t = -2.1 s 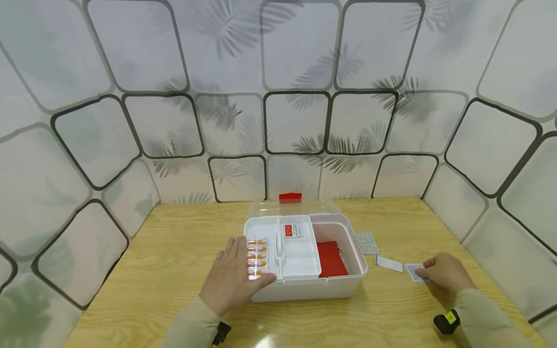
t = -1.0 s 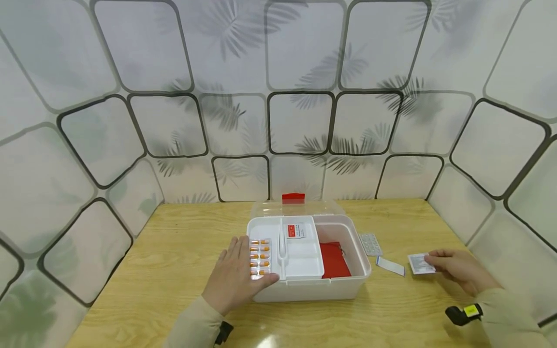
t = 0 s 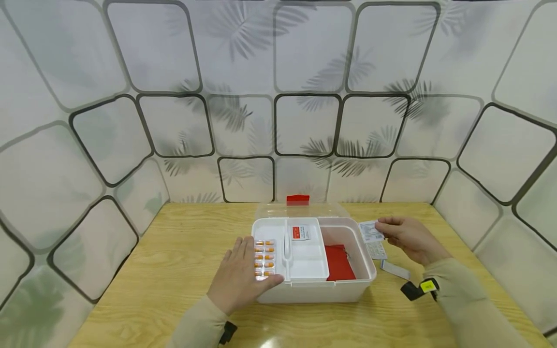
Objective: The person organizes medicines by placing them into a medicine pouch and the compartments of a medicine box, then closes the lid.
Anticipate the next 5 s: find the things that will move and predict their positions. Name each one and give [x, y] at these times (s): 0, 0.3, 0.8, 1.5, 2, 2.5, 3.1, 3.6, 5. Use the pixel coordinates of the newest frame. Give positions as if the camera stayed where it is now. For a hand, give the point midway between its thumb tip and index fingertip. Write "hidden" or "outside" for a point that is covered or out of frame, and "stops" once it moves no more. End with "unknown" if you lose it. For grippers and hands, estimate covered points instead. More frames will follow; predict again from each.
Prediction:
small square white sachet: [372, 231] [349, 221] [311, 213] [303, 219] [302, 232] stops
right hand: [374, 223] [354, 213] [320, 209] [310, 212] [310, 226] [311, 234] [326, 217] [396, 221] [417, 270]

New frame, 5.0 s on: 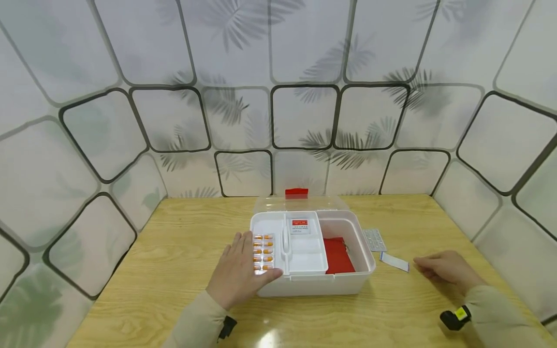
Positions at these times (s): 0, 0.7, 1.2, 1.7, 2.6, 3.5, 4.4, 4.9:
wrapped adhesive bandage strip: [395, 262] [389, 261] [383, 260] [386, 261] [386, 249] [356, 219] [318, 232] [308, 243]
right hand: [416, 262] [401, 263] [396, 266] [396, 263] [396, 254] [368, 226] [332, 237] [326, 245]

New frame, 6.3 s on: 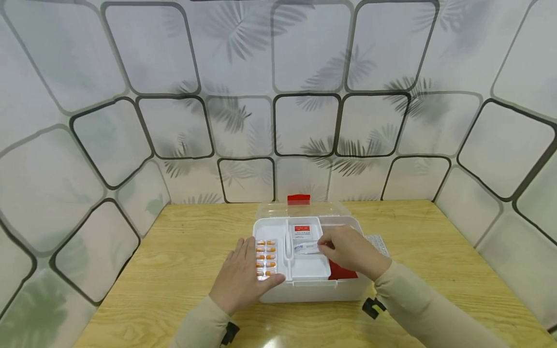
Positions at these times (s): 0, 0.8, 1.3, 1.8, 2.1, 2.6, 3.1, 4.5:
right hand: [319, 247] [342, 235] [411, 235] [427, 252] [411, 254] [390, 254] [380, 253] [386, 247]

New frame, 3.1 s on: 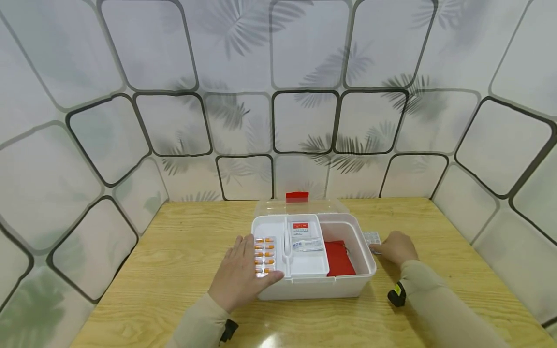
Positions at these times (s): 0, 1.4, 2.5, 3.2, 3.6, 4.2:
silver pill blister pack: [372, 241] [375, 240] [357, 219] [324, 246] [317, 255] [309, 262]
right hand: [378, 250] [384, 244] [369, 219] [335, 239] [327, 244] [318, 250]

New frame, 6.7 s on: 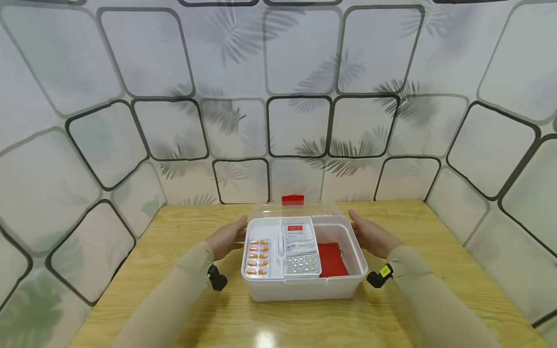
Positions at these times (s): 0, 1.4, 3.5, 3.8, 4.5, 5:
left hand: [251, 221] [252, 218] [250, 215] [252, 225] [258, 247] [274, 252]

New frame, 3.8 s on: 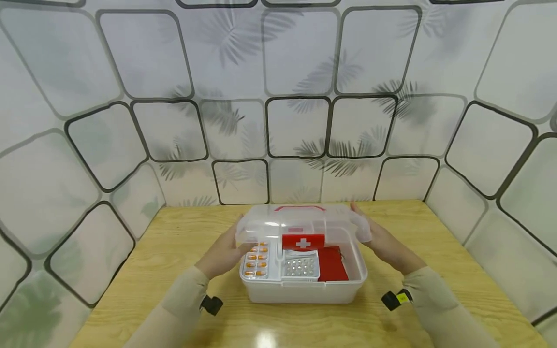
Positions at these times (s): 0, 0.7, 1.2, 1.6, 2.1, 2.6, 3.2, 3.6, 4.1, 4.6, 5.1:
silver pill blister pack: [300, 267] [300, 267] [300, 267] [300, 267] [300, 267] [300, 267] [300, 267] [296, 245] [295, 227] stops
white medicine box with clear lid: [304, 258] [305, 259] [306, 259] [306, 260] [305, 261] [305, 261] [304, 260] [298, 241] [296, 225] stops
left hand: [252, 225] [258, 247] [274, 252] [274, 258] [278, 259] [278, 262] [275, 265] [274, 247] [274, 232] [281, 229] [280, 226]
right hand: [351, 216] [353, 240] [352, 243] [351, 246] [351, 250] [352, 254] [353, 257] [343, 238] [332, 226] [311, 229] [310, 229]

